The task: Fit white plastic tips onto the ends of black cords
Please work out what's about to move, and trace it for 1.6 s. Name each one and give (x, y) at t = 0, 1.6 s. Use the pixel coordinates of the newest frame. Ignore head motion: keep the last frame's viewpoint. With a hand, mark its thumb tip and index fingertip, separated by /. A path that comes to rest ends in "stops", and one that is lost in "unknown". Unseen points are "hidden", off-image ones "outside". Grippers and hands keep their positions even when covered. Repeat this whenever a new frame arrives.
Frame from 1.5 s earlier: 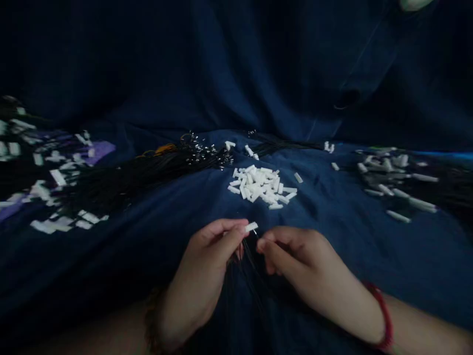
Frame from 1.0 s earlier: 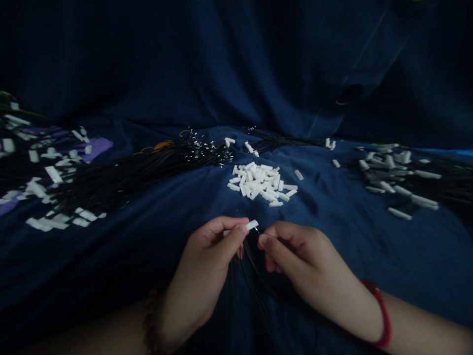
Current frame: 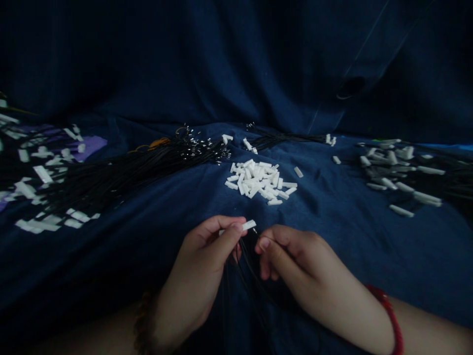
black cord bunch with white plastic tips: (249, 227) (261, 228)
left hand: (245, 222)/(249, 225) (256, 239)/(262, 213)
right hand: (265, 244)/(262, 267) (273, 230)/(277, 240)

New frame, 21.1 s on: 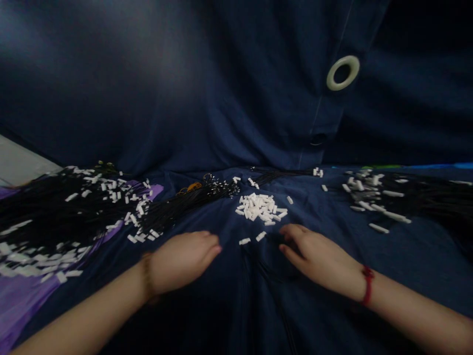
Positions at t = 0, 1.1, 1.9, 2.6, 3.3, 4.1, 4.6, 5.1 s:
black cord bunch with white plastic tips: (260, 239) (269, 237) (269, 241) (265, 231) (263, 231) (268, 245) (270, 244) (266, 235)
left hand: (231, 241)/(230, 232) (269, 246)/(261, 241) (269, 244)/(270, 250) (265, 237)/(268, 243) (262, 238)/(267, 239) (273, 256)/(273, 252) (272, 251)/(275, 254) (266, 239)/(267, 242)
right hand: (283, 248)/(280, 239) (270, 237)/(267, 248) (270, 239)/(273, 256) (280, 247)/(279, 247) (294, 251)/(279, 236) (273, 243)/(267, 245) (272, 243)/(267, 247) unknown

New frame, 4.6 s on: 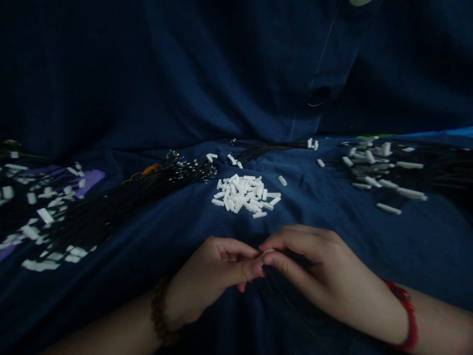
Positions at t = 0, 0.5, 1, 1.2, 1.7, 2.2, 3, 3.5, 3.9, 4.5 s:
black cord bunch with white plastic tips: (265, 256) (259, 243) (256, 234) (254, 234) (247, 229) (245, 226) (255, 240) (246, 228) (252, 239) (269, 268)
left hand: (269, 266)/(272, 268) (258, 251)/(259, 252) (254, 246)/(252, 242) (254, 244)/(254, 241) (247, 241)/(246, 239) (246, 239)/(246, 240) (257, 251)/(254, 250) (247, 238)/(247, 240) (251, 251)/(248, 251) (273, 279)/(271, 279)

